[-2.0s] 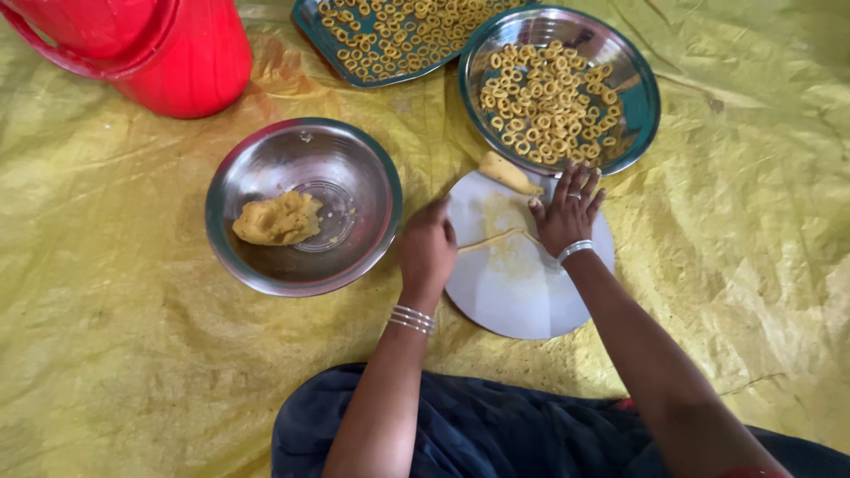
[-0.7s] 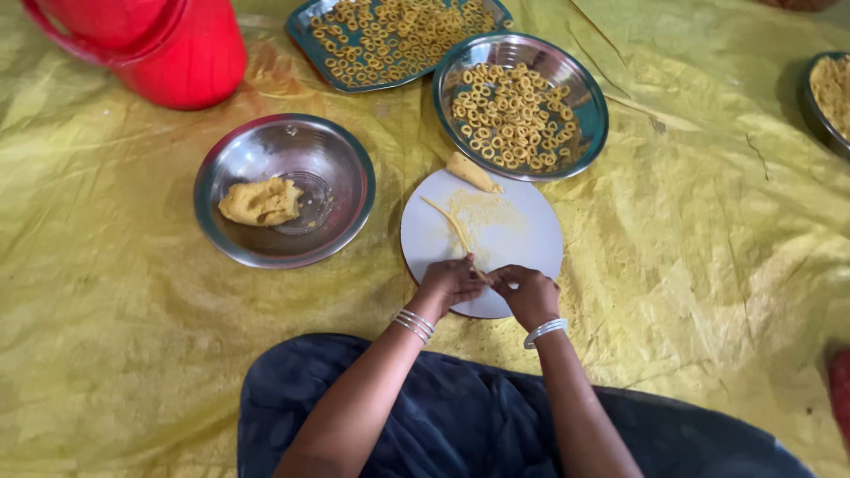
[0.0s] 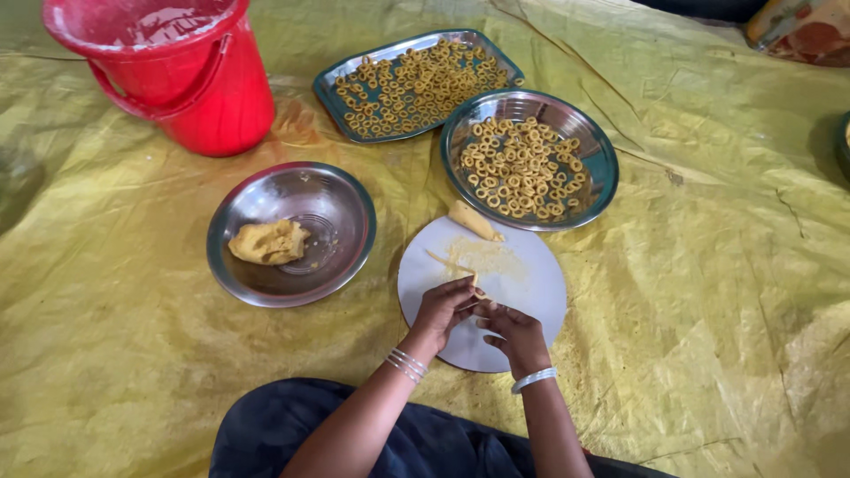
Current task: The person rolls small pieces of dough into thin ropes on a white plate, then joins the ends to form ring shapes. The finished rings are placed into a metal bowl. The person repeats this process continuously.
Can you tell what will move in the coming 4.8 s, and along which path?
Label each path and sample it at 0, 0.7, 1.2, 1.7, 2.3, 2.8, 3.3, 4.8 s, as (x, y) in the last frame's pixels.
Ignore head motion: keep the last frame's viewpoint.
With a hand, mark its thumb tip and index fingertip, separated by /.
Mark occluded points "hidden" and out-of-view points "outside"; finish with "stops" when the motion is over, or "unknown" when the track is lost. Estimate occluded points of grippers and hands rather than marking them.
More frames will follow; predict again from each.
left hand: (470, 289)/(474, 280) (479, 293)/(478, 277) (479, 296)/(482, 283) (480, 302)/(482, 291) (471, 315)/(476, 282) (477, 321)/(480, 284) (483, 316)/(477, 285) (475, 291)/(476, 275)
right hand: (495, 307)/(485, 306) (504, 301)/(498, 299) (496, 303)/(493, 295) (486, 312)/(488, 303) (483, 318)/(481, 303) (488, 319)/(483, 311) (512, 310)/(503, 296) (488, 301)/(488, 292)

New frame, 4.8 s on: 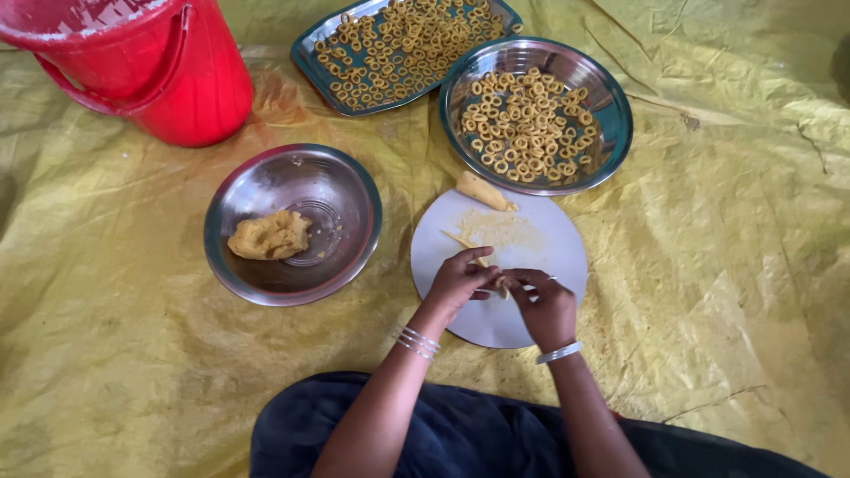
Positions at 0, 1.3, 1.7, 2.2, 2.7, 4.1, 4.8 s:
left hand: (495, 272)/(492, 253) (484, 252)/(477, 225) (484, 268)/(467, 238) (484, 265)/(469, 234) (481, 260)/(463, 228) (506, 298)/(503, 276) outside/(600, 469)
right hand: (510, 283)/(510, 273) (711, 202)/(712, 192) (715, 140)/(727, 117) (688, 129)/(685, 128) (723, 174)/(727, 161) (706, 196)/(712, 189) (769, 376)/(799, 362)

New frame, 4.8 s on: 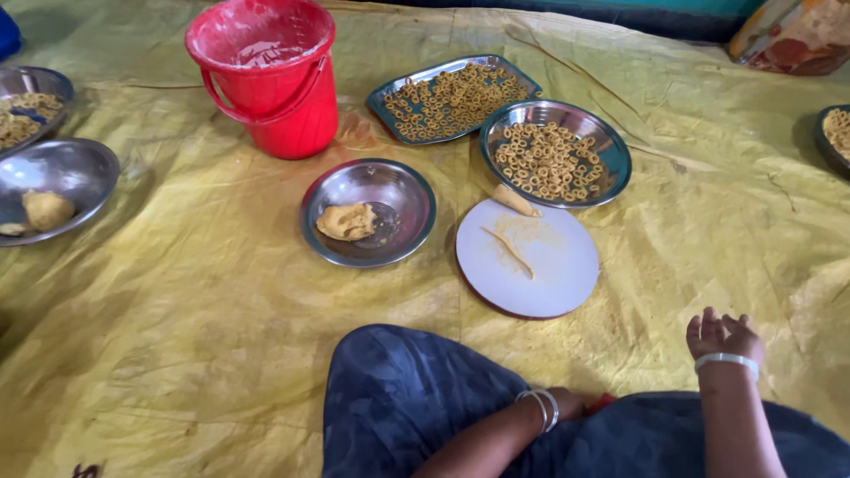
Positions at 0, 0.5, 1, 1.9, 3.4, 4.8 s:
left hand: (605, 411)/(602, 413) (591, 435)/(581, 420) (563, 407)/(550, 384) (563, 468)/(562, 437) (519, 272)/(523, 277) (516, 251)/(510, 244)
right hand: (724, 314)/(747, 310) (755, 333)/(785, 327) (783, 339)/(820, 331) (823, 385)/(845, 380) (528, 251)/(526, 245) (523, 243)/(528, 233)

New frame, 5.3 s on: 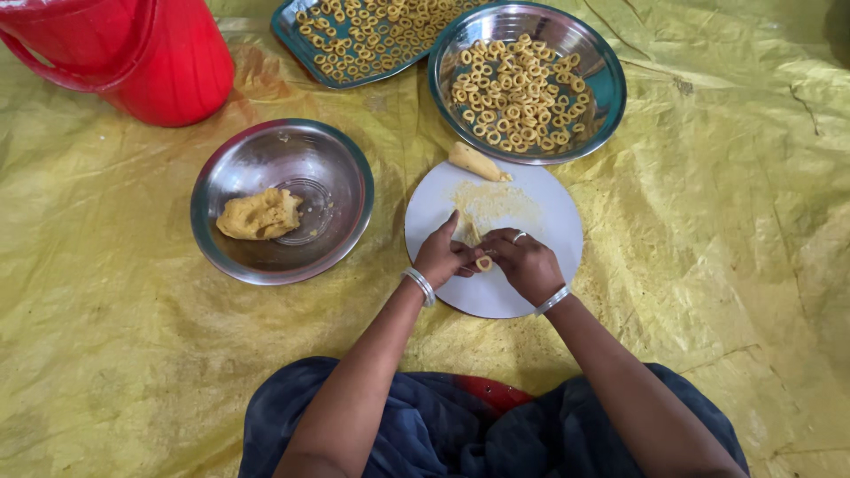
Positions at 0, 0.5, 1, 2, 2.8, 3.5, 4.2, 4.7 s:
thin dough rope: (475, 239) (482, 239) (477, 235) (489, 240) (483, 233) (478, 232) (473, 232) (485, 256)
small dough ring: (483, 263) (478, 257) (483, 258) (589, 112) hidden hidden hidden hidden
left hand: (478, 252)/(452, 213) (475, 254)/(465, 222) (475, 257)/(465, 218) (463, 234)/(465, 219) (446, 229)/(454, 214) (449, 228)/(456, 215) stops
right hand: (491, 256)/(481, 248) (520, 243)/(499, 226) (488, 260)/(481, 248) (590, 124)/(591, 104) (495, 258)/(498, 237) (472, 275)/(498, 226) (465, 232)/(497, 188) (516, 270)/(520, 245)

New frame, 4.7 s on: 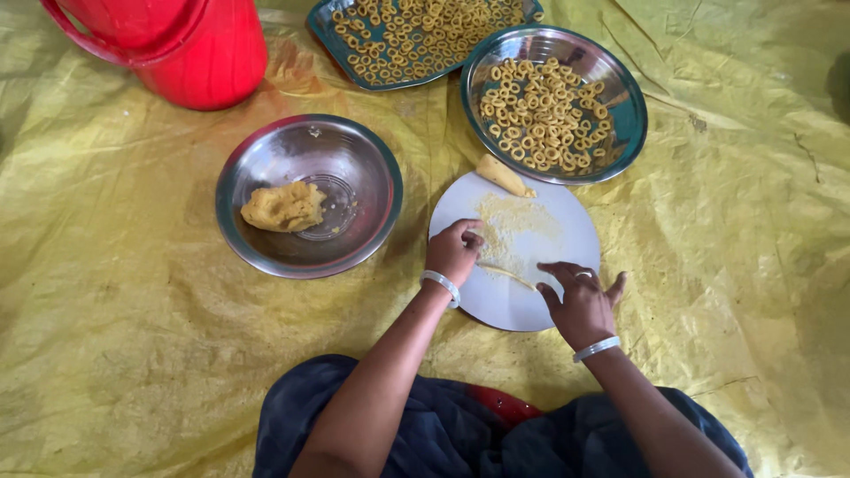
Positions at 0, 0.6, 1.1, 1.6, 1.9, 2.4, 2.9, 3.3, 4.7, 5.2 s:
thin dough rope: (505, 274) (501, 259) (494, 242) (501, 250) (508, 253) (509, 257) (513, 272) hidden (527, 254) (527, 254)
left hand: (476, 240)/(482, 227) (492, 250)/(496, 251) (501, 252)/(501, 241) (499, 246)/(505, 242) (505, 254)/(506, 252) (506, 262)/(497, 228) (512, 275)/(491, 228) (508, 257)/(512, 246) (516, 279)/(520, 259) (511, 250)/(518, 245)
right hand: (535, 290)/(541, 267) (522, 282)/(523, 273) (520, 271)/(518, 264) (519, 262)/(520, 253) (520, 264)/(523, 252) (514, 265)/(524, 251) (522, 275)/(512, 265) (531, 261)/(530, 248) (530, 264)/(513, 266) (560, 229)/(558, 228)

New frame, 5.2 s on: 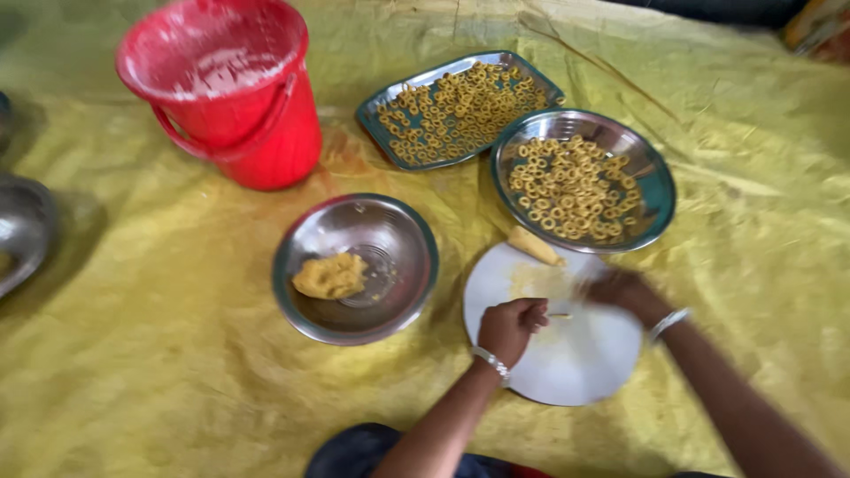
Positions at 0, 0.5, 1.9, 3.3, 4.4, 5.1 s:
small dough piece: hidden hidden hidden (570, 332) (543, 331) (557, 316)
left hand: (541, 306)/(548, 301) (531, 300)/(535, 302) (507, 332)/(491, 282) (509, 331)/(492, 283) stops
right hand: (591, 283)/(589, 282) (545, 270)/(557, 248) (538, 330)/(572, 291) (572, 339)/(572, 321) (557, 353)/(549, 347) (560, 329)/(561, 307)

